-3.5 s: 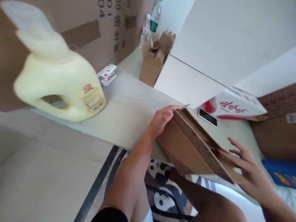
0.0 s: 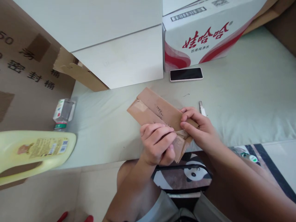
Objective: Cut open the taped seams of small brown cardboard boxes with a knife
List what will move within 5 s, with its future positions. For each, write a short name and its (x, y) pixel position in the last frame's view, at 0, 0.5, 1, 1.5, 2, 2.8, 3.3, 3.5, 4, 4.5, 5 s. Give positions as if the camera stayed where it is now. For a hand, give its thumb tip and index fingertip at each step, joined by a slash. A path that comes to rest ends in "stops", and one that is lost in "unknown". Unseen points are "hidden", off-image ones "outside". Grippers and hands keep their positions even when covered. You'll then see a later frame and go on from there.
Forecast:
white utility knife: (203, 109) (202, 110) (223, 121) (237, 146) (234, 151) (232, 161) (230, 160) (229, 161) (234, 161) (239, 156) (237, 155)
right hand: (180, 122)/(182, 124) (195, 115)/(197, 111) (219, 106)/(220, 95) (201, 136)/(203, 135) (192, 136)/(196, 140) (187, 137)/(189, 142) (188, 137)/(190, 143) (188, 137)/(191, 144) (191, 138)/(193, 145) (194, 138)/(201, 146) (195, 138)/(200, 145)

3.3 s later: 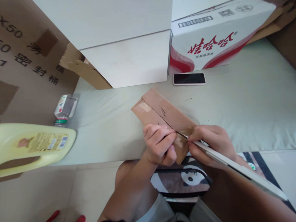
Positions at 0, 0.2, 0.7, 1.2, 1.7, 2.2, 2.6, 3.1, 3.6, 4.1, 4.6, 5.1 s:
white utility knife: (234, 165) (233, 166) (238, 166) (242, 161) (240, 160) (238, 160) (236, 159) (235, 159) (232, 159) (231, 158) (230, 158) (229, 158)
right hand: (190, 140)/(193, 147) (191, 141)/(194, 147) (194, 142)/(196, 148) (197, 142)/(204, 149) (198, 142)/(203, 148) (197, 141)/(202, 148) (196, 141)/(201, 148) (196, 141)/(201, 148) (196, 141)/(200, 148) stops

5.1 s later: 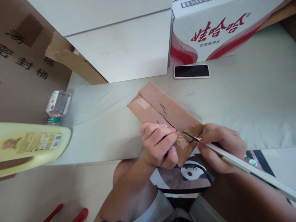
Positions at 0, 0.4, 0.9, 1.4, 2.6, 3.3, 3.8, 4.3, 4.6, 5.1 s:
white utility knife: (242, 165) (239, 165) (238, 164) (238, 164) (262, 148) (247, 138) (234, 185) (235, 185) (238, 183) (247, 137)
left hand: (173, 146)/(179, 137) (173, 146)/(178, 137) (173, 146)/(178, 137) (173, 146)/(179, 137) (169, 145)/(178, 138) (169, 145)/(178, 139) (171, 146)/(178, 138) (170, 146)/(174, 141) stops
right hand: (199, 143)/(203, 149) (199, 143)/(203, 150) (200, 141)/(204, 150) (199, 142)/(204, 149) (222, 121)/(228, 122) (215, 116)/(218, 111) (195, 146)/(204, 161) (196, 146)/(202, 159) (195, 146)/(199, 157) (212, 122)/(213, 122)

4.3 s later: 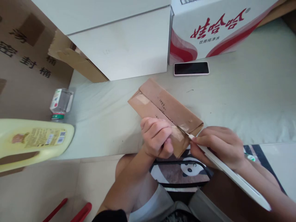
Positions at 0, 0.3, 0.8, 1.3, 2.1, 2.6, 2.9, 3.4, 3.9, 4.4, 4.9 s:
white utility knife: (229, 171) (231, 170) (243, 130) (222, 119) (217, 119) (217, 119) (216, 119) (215, 120) stops
right hand: (193, 139)/(199, 150) (193, 139)/(196, 148) (210, 117)/(211, 117) (192, 122)/(189, 120) (193, 121)/(190, 122) (192, 122)/(190, 123) (191, 121)/(191, 123) (192, 122)/(190, 124) (192, 123)/(189, 124) (188, 120)/(190, 123) (191, 122)/(191, 123)

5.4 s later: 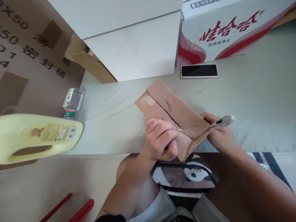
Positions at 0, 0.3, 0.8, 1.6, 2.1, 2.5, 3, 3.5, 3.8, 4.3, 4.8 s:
small brown cardboard box: (173, 118) (173, 120) (164, 123) (199, 114) (199, 113) (203, 113) (201, 112) (187, 109) (190, 109) stops
white utility knife: (222, 122) (218, 122) (204, 119) (261, 123) (256, 121) (261, 120) (258, 121) (246, 131) (257, 132) (250, 135) (253, 137)
left hand: (173, 140)/(177, 137) (171, 140)/(174, 141) (159, 136)/(163, 139) (172, 132)/(175, 122) (175, 126)/(177, 126) (176, 126)/(179, 129) (174, 124)/(177, 126) (165, 135)/(164, 119) (172, 136)/(166, 120) (173, 136)/(167, 120) (182, 136)/(167, 120)
right hand: (197, 125)/(196, 126) (195, 124)/(195, 128) (188, 124)/(185, 125) (231, 122)/(223, 125) (228, 122)/(224, 123) (234, 115)/(228, 121) (233, 115)/(225, 120) (234, 123)/(208, 126) (258, 121)/(220, 125) (226, 118)/(217, 124) (225, 122)/(220, 128)

